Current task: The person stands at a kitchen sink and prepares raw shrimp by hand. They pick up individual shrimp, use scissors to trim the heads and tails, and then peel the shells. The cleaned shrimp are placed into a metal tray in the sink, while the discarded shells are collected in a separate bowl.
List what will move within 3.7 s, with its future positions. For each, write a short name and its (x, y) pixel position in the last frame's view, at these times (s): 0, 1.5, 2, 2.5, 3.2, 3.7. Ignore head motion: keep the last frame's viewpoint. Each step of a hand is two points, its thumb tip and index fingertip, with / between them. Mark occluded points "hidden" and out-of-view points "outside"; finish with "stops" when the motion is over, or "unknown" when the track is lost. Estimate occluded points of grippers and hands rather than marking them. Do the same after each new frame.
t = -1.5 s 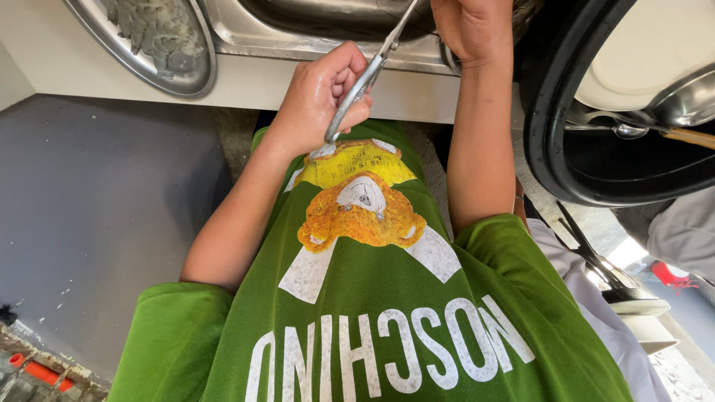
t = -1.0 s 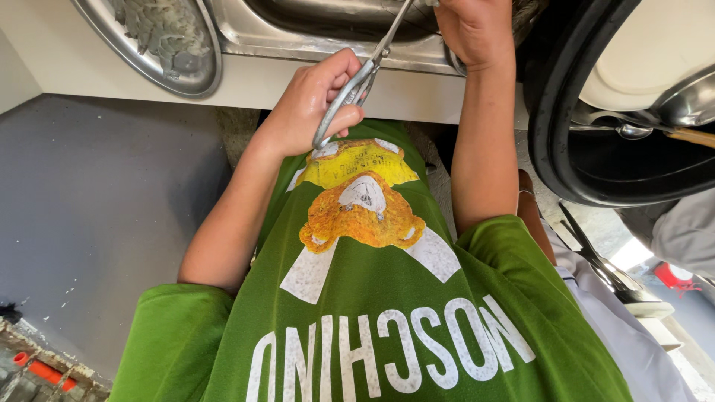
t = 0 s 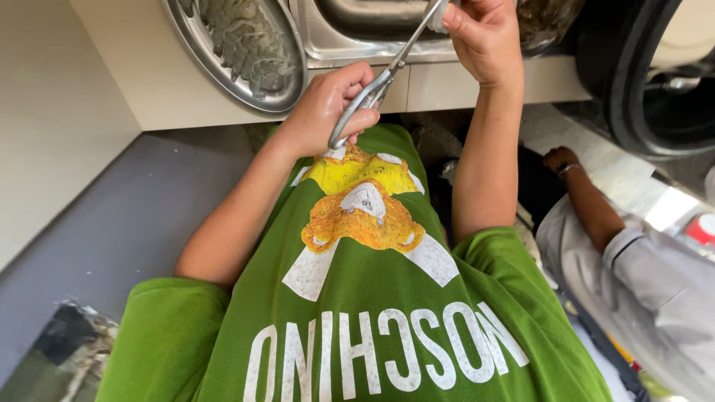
metal scissors: (385, 76) (339, 48) hidden hidden (331, 17) hidden
peeled raw shrimp: (438, 17) hidden hidden hidden outside hidden
left hand: (376, 117)/(367, 107) (335, 54)/(319, 42) unknown
right hand: (439, 14)/outside outside unknown

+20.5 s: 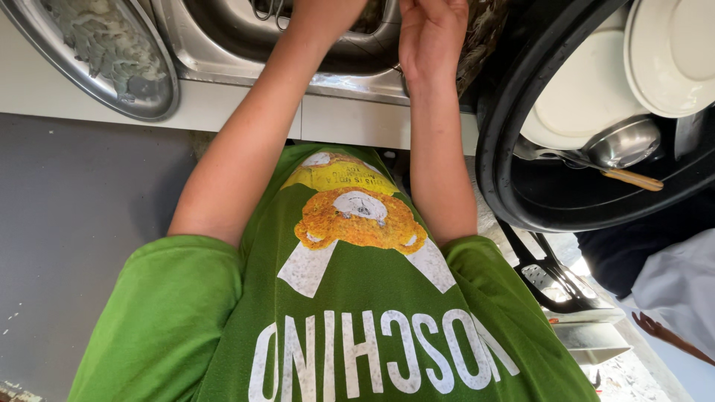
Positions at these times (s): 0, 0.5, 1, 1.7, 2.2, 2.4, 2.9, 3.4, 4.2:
peeled raw shrimp: hidden hidden hidden hidden (410, 56) (357, 69) (268, 83) hidden hidden

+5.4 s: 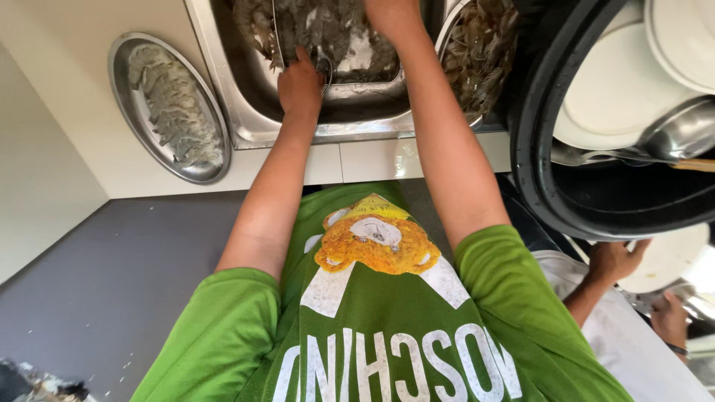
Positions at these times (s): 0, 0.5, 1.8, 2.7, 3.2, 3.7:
metal scissors: (322, 60) (308, 64) (351, 57) stops
left hand: (317, 76)/(300, 53) (329, 78)/(319, 83) (356, 102)/(355, 90) (355, 105)/(355, 94) stops

